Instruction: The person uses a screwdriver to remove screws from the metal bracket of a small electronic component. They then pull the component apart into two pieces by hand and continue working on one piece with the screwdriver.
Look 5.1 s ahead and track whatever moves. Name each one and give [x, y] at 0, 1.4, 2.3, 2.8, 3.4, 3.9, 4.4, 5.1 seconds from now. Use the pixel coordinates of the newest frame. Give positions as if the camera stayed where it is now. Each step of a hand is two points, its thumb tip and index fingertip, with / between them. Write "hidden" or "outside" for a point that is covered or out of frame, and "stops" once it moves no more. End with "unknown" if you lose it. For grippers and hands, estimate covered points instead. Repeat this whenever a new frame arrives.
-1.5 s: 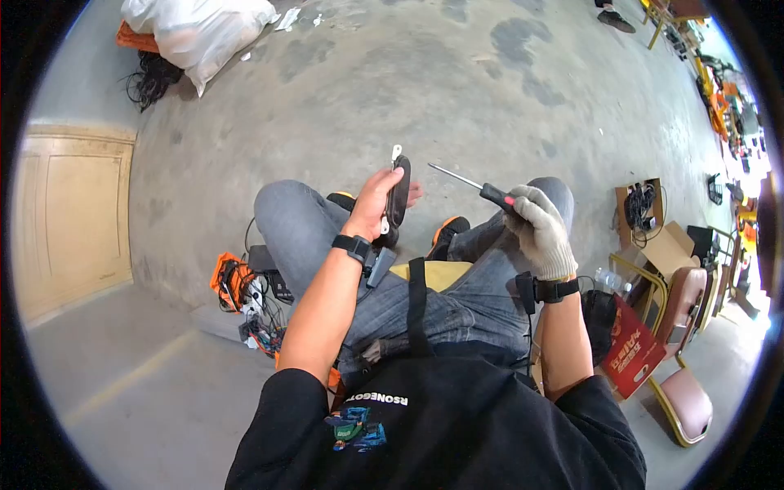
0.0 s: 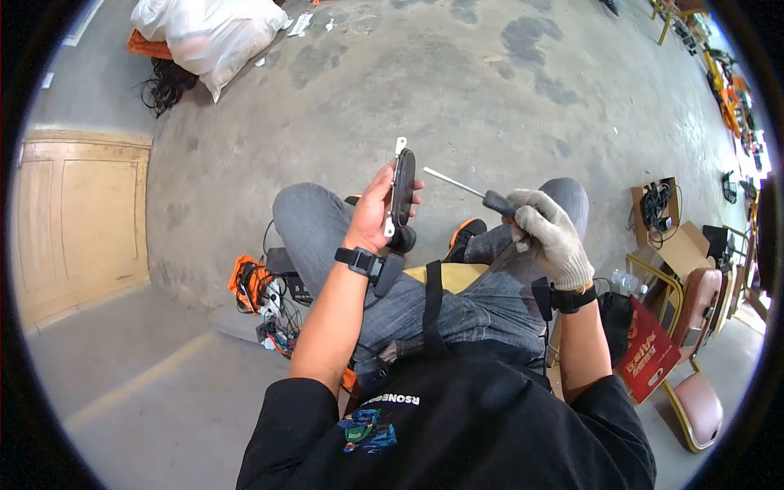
black and red screwdriver: [489, 198] [475, 211] [477, 207] [481, 207] [483, 207] [486, 202] [489, 204] [485, 198]
left hand: [387, 170]/[404, 159] [401, 175]/[410, 162] [404, 176]/[411, 162] [403, 178]/[408, 165] [401, 174]/[409, 163] [395, 175]/[405, 163] [403, 177]/[409, 162] [410, 177]/[415, 158]
right hand: [523, 212]/[512, 201] [512, 210]/[502, 211] [517, 205]/[505, 198] [518, 214]/[509, 202] [525, 202]/[513, 194] [523, 207]/[509, 202] [534, 201]/[515, 200] [533, 191]/[519, 186]

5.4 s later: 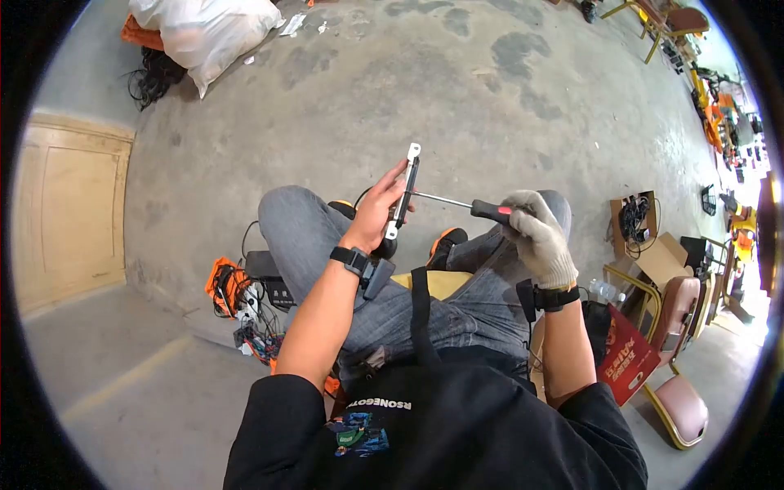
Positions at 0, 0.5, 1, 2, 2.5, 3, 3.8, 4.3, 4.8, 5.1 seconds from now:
black and red screwdriver: [477, 207] [474, 207] [472, 211] [475, 183] [439, 182] [442, 179] [461, 184] [467, 171] [489, 159] [477, 159]
black electronic component with metal brackets: [404, 192] [403, 193] [403, 191] [408, 192] [414, 192] [419, 196] [384, 185] [384, 180] stops
left hand: [401, 181]/[405, 162] [401, 181]/[405, 163] [399, 179]/[403, 163] [401, 182]/[408, 166] [411, 186]/[415, 167] [422, 187]/[422, 168] [376, 175]/[382, 164] [373, 171]/[381, 160] [371, 167]/[379, 153] [369, 160]/[384, 152]
right hand: [521, 204]/[508, 198] [518, 207]/[505, 200] [515, 208]/[503, 203] [484, 212]/[468, 200] [422, 198]/[426, 184] [426, 197]/[428, 192] [443, 198]/[446, 199] [448, 183]/[451, 185] [470, 166]/[471, 171] [473, 178]/[470, 176]

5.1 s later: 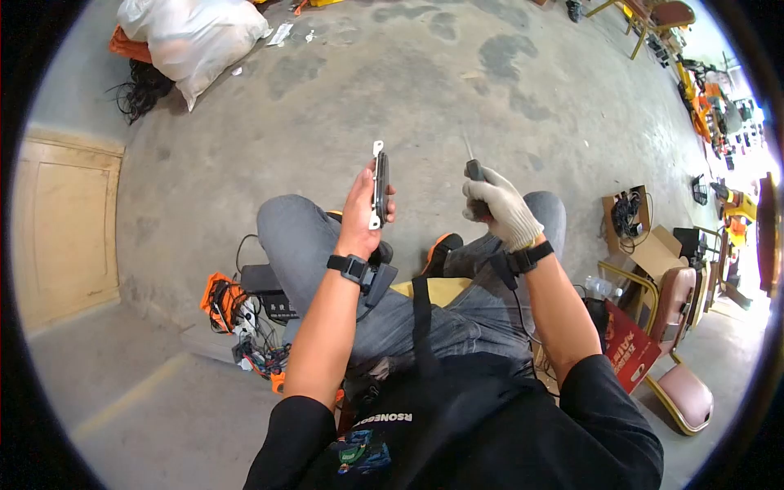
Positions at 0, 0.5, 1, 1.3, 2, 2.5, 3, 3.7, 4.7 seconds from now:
black and red screwdriver: [473, 165] [463, 196] [474, 191] [483, 182] [457, 220] stops
left hand: [364, 170]/[379, 161] [370, 169]/[380, 158] [371, 167]/[381, 157] [369, 167]/[378, 153] [375, 170]/[387, 160] [377, 173]/[391, 162] [379, 172]/[390, 161] [376, 176]/[386, 165] [377, 179]/[391, 172]
right hand: [470, 185]/[466, 182] [488, 216]/[483, 202] [497, 218]/[495, 198] [507, 209]/[504, 191] [491, 231]/[481, 217] [487, 234]/[477, 224] [489, 225]/[476, 228] [490, 226]/[480, 225] [499, 222]/[487, 215]

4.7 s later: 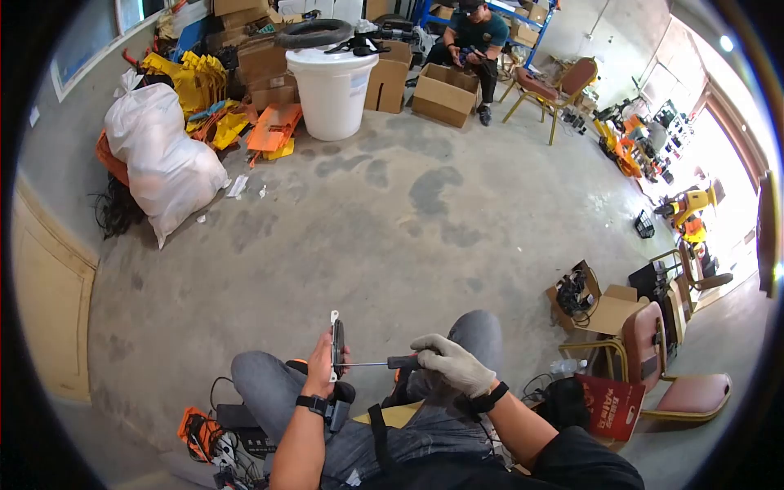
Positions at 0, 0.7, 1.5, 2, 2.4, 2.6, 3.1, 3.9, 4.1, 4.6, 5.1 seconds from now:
black and red screwdriver: [392, 363] [391, 359] [394, 362] [398, 365] [398, 365] [402, 362] [383, 356] [382, 350] stops
left hand: [326, 334]/[337, 327] [326, 335]/[336, 328] [319, 335]/[335, 345] [319, 335]/[335, 344] [321, 333]/[335, 341] [329, 330]/[342, 332] [318, 331]/[332, 331] stops
right hand: [425, 354]/[417, 350] [422, 348]/[416, 342] [425, 356]/[418, 349] [427, 350]/[421, 354] [428, 354]/[422, 350] [431, 361]/[425, 349] [415, 346]/[408, 337] [411, 332]/[404, 328] [413, 335]/[406, 336] [410, 334]/[402, 332] [414, 328]/[404, 326]

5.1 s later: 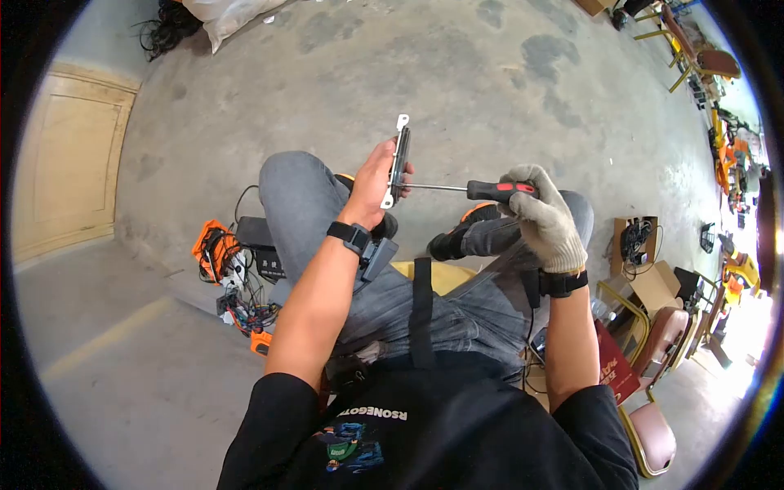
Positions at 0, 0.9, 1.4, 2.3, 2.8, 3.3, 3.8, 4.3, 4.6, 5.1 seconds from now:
black and red screwdriver: [472, 190] [477, 191] [487, 175] [443, 191] [444, 188] [460, 181] [498, 171] [505, 170] [495, 174] [504, 171]
black electronic component with metal brackets: [398, 162] [399, 164] [407, 168] [422, 180] [425, 191] [421, 184] [413, 178] [437, 199] [434, 199] [440, 184]
left hand: [389, 145]/[404, 141] [390, 146]/[403, 146] [398, 156]/[411, 152] [419, 169]/[424, 166] [424, 180]/[433, 181] [418, 169]/[427, 179] [406, 162]/[413, 171] [435, 181]/[448, 194] [427, 179]/[454, 192] [409, 152]/[446, 182]
right hand: [524, 180]/[508, 172] [523, 191]/[511, 181] [485, 204]/[470, 188] [430, 202]/[440, 193] [433, 201]/[443, 198] [440, 196]/[445, 195] [474, 176]/[474, 175] [484, 174]/[482, 166] [474, 194]/[467, 177] [477, 187]/[476, 182]

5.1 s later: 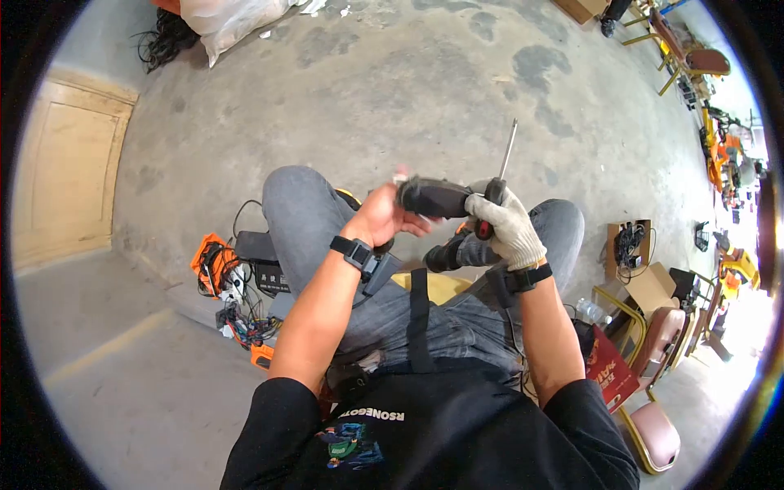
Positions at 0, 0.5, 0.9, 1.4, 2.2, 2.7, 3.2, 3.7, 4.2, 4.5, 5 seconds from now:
black and red screwdriver: [497, 184] [476, 200] [454, 206] [495, 189] [497, 209] [499, 211] [493, 201] stops
black electronic component with metal brackets: [436, 198] [430, 178] [413, 181] [416, 182] stops
left hand: [407, 168]/[442, 196] [412, 165]/[426, 152] [412, 169]/[421, 161] [419, 174]/[419, 150] [431, 187]/[432, 156] [432, 194]/[434, 161] [431, 189]/[429, 152] [431, 193]/[432, 158] stops
right hand: [472, 200]/[471, 195] [451, 205]/[453, 207] [434, 219]/[429, 217] [512, 217]/[506, 194] [523, 223]/[508, 211] [521, 227]/[510, 215] [530, 213]/[519, 206] [545, 206]/[528, 199] [541, 208]/[525, 204] [534, 212]/[520, 209] [540, 205]/[526, 202]

